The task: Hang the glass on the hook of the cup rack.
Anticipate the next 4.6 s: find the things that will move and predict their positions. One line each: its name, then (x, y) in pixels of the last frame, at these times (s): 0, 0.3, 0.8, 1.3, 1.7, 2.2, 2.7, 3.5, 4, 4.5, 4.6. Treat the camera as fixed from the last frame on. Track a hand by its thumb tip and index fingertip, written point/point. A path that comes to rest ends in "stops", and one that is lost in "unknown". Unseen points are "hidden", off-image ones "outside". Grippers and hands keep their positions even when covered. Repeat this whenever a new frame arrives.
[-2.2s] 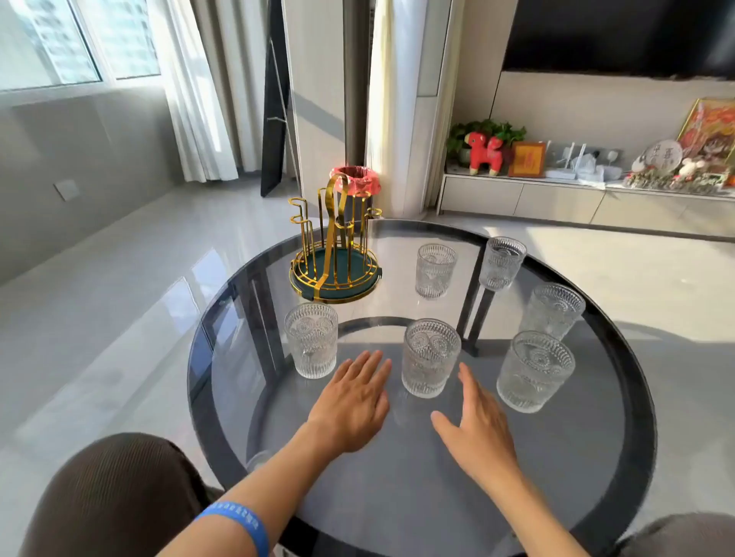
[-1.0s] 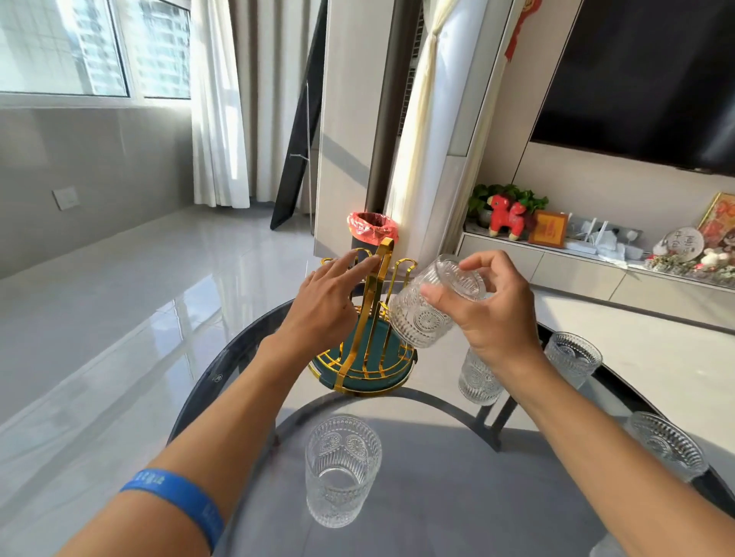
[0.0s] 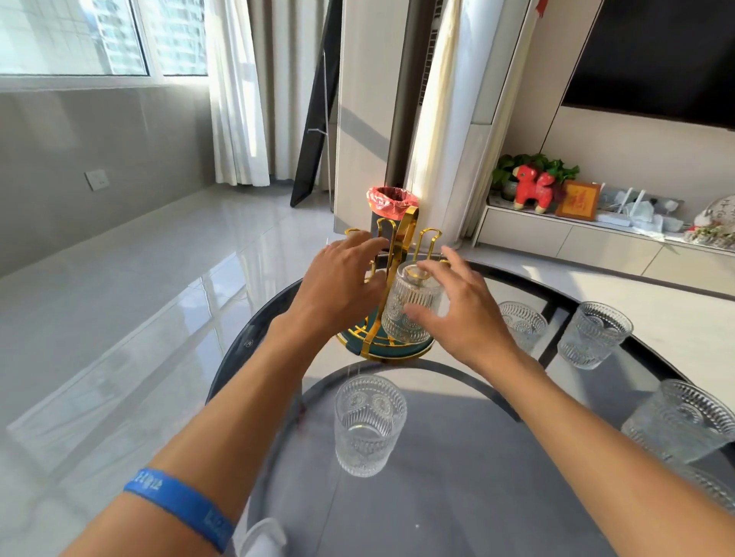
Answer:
ribbed clear glass tumbler: (369, 425) (369, 425) (437, 379) (508, 249) (466, 254) (455, 279) (458, 293) stops
ribbed clear glass tumbler: (520, 327) (520, 327) (520, 327) (520, 327) (520, 327) (520, 327) (520, 327) (495, 367) (399, 272) (354, 247) (365, 255)
left hand: (384, 268)/(388, 241) (398, 461)/(404, 371) (439, 429)/(473, 348) (437, 233)/(431, 206) (423, 217)/(424, 210) (432, 220)/(425, 204) (473, 371)/(466, 311) (462, 338)/(451, 323) (391, 245)/(367, 252) (382, 249)/(355, 210) (389, 256)/(366, 217)
right hand: (407, 305)/(417, 270) (446, 387)/(448, 377) (472, 356)/(442, 382) (510, 220)/(529, 216) (446, 255)/(460, 225) (441, 290)/(450, 249) (518, 363)/(541, 313) (477, 339)/(506, 345) (424, 252)/(426, 245) (411, 213)/(413, 203) (408, 215)/(410, 200)

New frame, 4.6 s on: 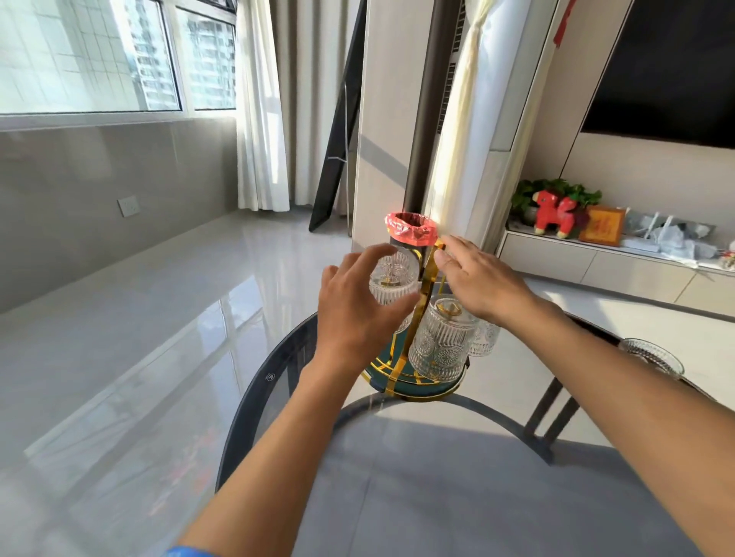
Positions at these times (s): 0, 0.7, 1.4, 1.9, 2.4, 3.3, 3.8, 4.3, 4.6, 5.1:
ribbed clear glass tumbler: (394, 289) (386, 317) (392, 324) stops
ribbed clear glass tumbler: outside outside outside outside (534, 417) (372, 244) (373, 267) (364, 268) stops
left hand: (420, 292)/(395, 251) (402, 315)/(387, 280) (562, 503)/(579, 425) (580, 538)/(578, 485) (515, 382)/(506, 384) (397, 253)/(367, 216) (396, 279)/(374, 264) (476, 311)/(482, 282) (578, 491)/(558, 436) (590, 511)/(558, 452)
right hand: (437, 248)/(437, 232) (437, 261)/(431, 233) outside/(576, 516) outside/(726, 518) (534, 402)/(567, 383) (454, 267)/(439, 247) (450, 269)/(438, 248) (542, 384)/(527, 337) (697, 522)/(685, 454) (707, 514)/outside

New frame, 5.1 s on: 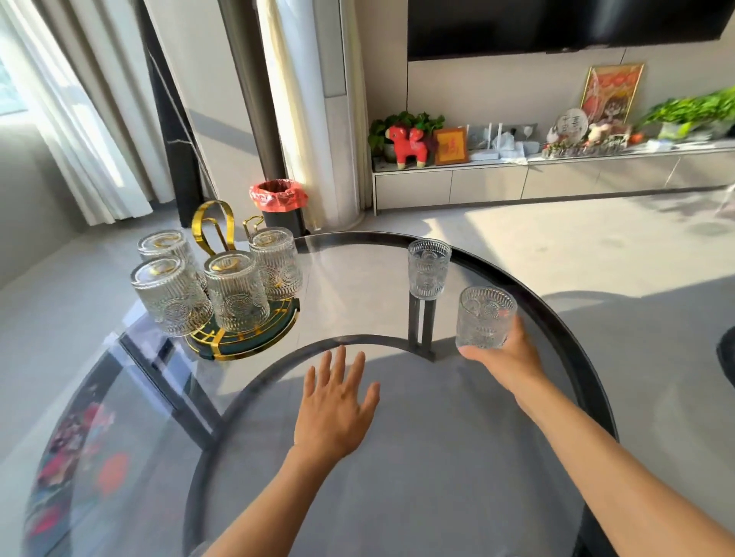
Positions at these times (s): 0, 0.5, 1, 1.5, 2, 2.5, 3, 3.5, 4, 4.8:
ribbed clear glass tumbler: (483, 319) (343, 249) (264, 167) (251, 196) (256, 228) stops
ribbed clear glass tumbler: (428, 269) (428, 269) (428, 269) (428, 269) (428, 269) (428, 269) (428, 269) (428, 269) (379, 264) (165, 173)
left hand: (377, 383)/(361, 349) (254, 269)/(258, 251) (188, 214)/(196, 227) (185, 221)/(199, 223) (188, 221)/(202, 207) (199, 225)/(206, 214) (315, 288)/(323, 264) (340, 361)/(344, 330) (338, 365)/(344, 338) (171, 240)/(183, 222)
right hand: (458, 350)/(493, 318) (343, 268)/(374, 241) (234, 157)/(259, 134) (225, 194)/(238, 170) (241, 233)/(241, 217) (237, 242)/(250, 196) (341, 262)/(354, 242) (409, 293)/(449, 267) (358, 274)/(386, 249) (138, 170)/(168, 128)

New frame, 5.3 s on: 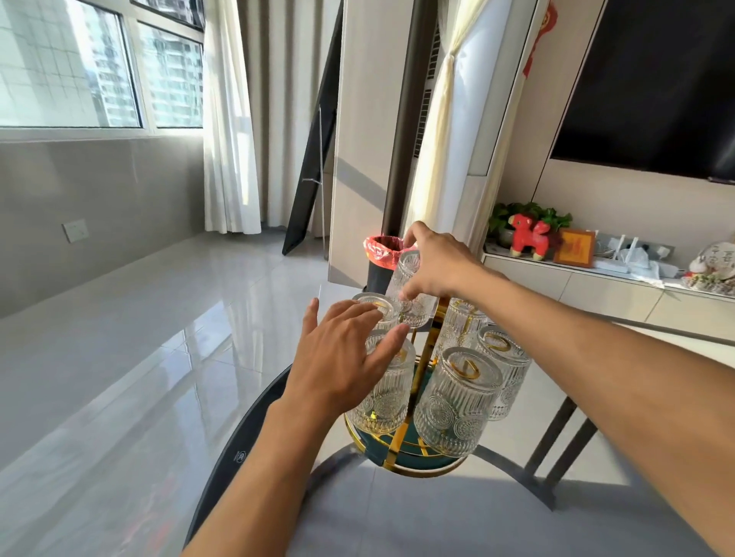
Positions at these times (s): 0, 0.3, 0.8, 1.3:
ribbed clear glass tumbler: (415, 288) (414, 309) stops
right hand: (396, 299)/(406, 248) (401, 317)/(407, 278) (400, 309)/(409, 294) (397, 269)/(413, 284)

